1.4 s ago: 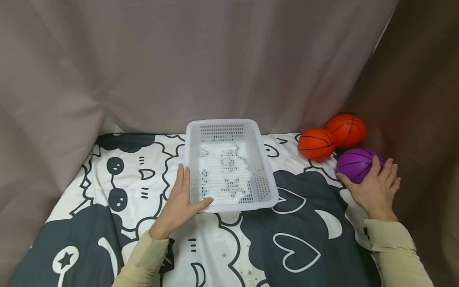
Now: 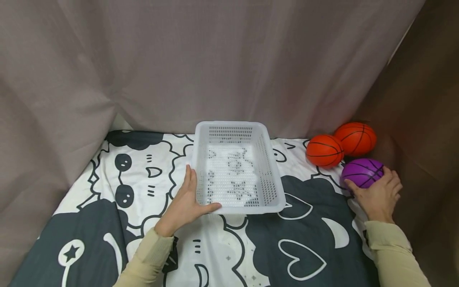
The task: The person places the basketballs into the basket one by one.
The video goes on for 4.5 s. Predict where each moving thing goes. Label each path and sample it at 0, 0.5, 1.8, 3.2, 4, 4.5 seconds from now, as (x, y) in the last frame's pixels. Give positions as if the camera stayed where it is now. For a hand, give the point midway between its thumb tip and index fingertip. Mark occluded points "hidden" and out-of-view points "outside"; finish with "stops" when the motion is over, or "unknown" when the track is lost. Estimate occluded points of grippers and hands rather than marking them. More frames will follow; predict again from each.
purple basketball: (364, 176) (359, 174) (310, 157) (252, 182) (249, 185) (248, 186)
right hand: (372, 174) (369, 172) (321, 158) (260, 181) (254, 183) (254, 181)

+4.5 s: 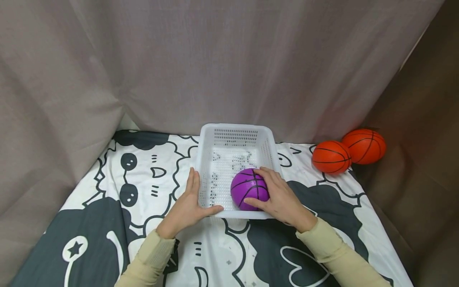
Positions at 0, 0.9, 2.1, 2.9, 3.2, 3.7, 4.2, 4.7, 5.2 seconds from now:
small orange basketball: (331, 158) (331, 158) (330, 157) (329, 156) (329, 156) (329, 158) (322, 152) (312, 144) (296, 140)
right hand: (257, 185) (302, 156) (344, 152) (338, 153) (338, 153) (339, 154) (332, 147) (323, 142) (306, 139)

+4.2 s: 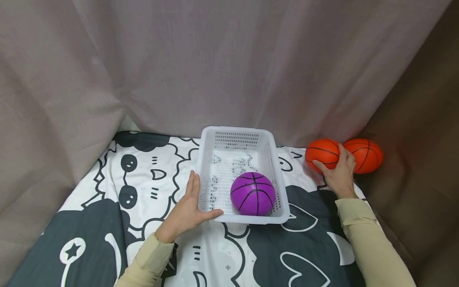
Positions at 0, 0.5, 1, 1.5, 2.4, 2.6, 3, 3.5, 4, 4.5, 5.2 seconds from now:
small orange basketball: (323, 156) (314, 149) (298, 144) (290, 141) (264, 147) (259, 151) (256, 153) (253, 156) (252, 159) stops
right hand: (334, 152) (325, 146) (308, 143) (300, 142) (274, 148) (269, 150) (265, 151) (262, 150) stops

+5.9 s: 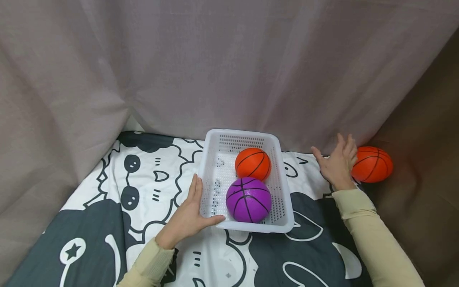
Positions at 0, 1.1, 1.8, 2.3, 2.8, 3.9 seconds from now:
larger orange basketball: (370, 164) (368, 164) (359, 170) (326, 155) (282, 138) (220, 162)
right hand: (333, 141) (368, 154) (363, 162) (332, 145) (290, 131) (229, 158)

